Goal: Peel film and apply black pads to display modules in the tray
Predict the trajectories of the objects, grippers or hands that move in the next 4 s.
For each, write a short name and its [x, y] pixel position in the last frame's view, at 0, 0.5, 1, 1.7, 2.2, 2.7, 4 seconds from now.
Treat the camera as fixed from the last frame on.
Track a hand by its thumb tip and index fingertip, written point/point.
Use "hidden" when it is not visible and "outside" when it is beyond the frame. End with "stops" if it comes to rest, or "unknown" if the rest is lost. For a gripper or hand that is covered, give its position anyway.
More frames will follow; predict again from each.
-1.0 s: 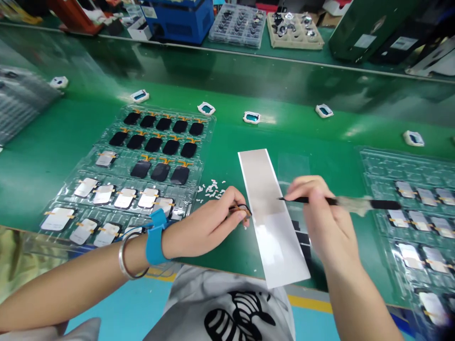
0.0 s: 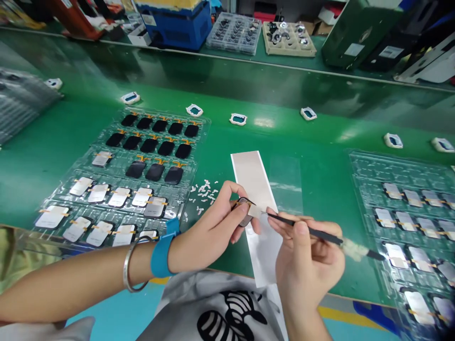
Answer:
display module with orange flex cable: [244, 211] [242, 213] [241, 211] [206, 209] [105, 160] hidden [111, 161]
black tweezers with taped handle: [320, 234] [314, 242] [314, 242] [313, 236] hidden hidden [244, 245]
display module with orange flex cable: [135, 170] [135, 170] [135, 170] [135, 170] [135, 170] [136, 173] [221, 209]
left hand: [249, 200]/[247, 206] [247, 203]/[249, 209] [247, 204]/[248, 208] [235, 205]/[225, 201] [122, 146]/[116, 154] [141, 162]/[135, 166] [233, 212]/[236, 214]
right hand: [298, 221]/[306, 223] [287, 224]/[299, 229] [286, 224]/[297, 229] [294, 224]/[308, 227] unknown

